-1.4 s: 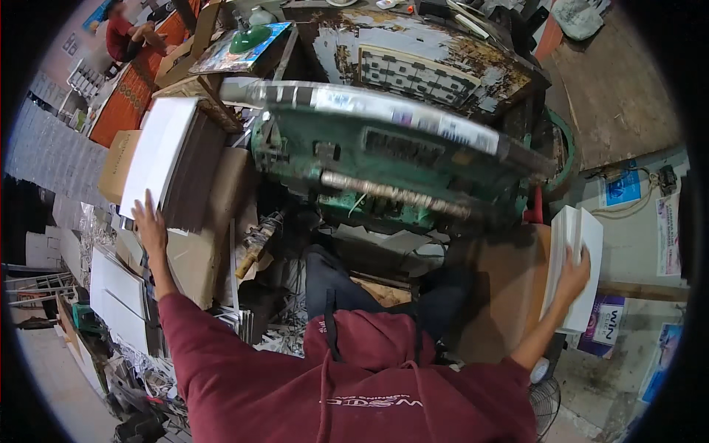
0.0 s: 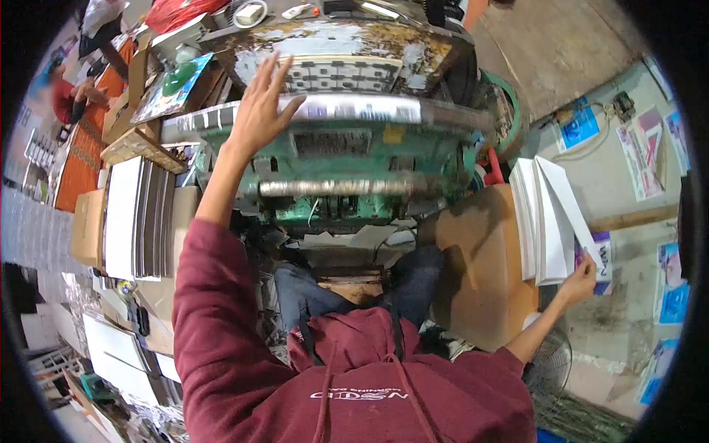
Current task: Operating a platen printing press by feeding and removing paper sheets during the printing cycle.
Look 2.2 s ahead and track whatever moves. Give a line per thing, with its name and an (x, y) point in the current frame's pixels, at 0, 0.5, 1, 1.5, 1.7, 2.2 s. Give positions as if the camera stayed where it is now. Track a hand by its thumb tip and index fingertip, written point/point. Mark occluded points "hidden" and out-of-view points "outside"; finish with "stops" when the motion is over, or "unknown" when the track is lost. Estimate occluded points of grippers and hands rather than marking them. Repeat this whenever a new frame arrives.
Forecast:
white paper sheet: (569, 210) (368, 175) (336, 128) hidden hidden hidden
white paper sheet: hidden (348, 234) (115, 201) (119, 215) (124, 214) (121, 220)
white paper sheet: (553, 227) (553, 227) (553, 227) (557, 208) stops
left hand: (301, 98)/(289, 57) (307, 262)/(299, 220) (109, 284)/(98, 248) (129, 254)/(114, 246) (135, 248)/(117, 251) (216, 198)/(202, 171)
right hand: (586, 258)/(586, 252) (457, 184)/(454, 182) (421, 131)/(424, 111) (545, 256)/(561, 257) (549, 266)/(557, 264) (557, 264)/(560, 263)

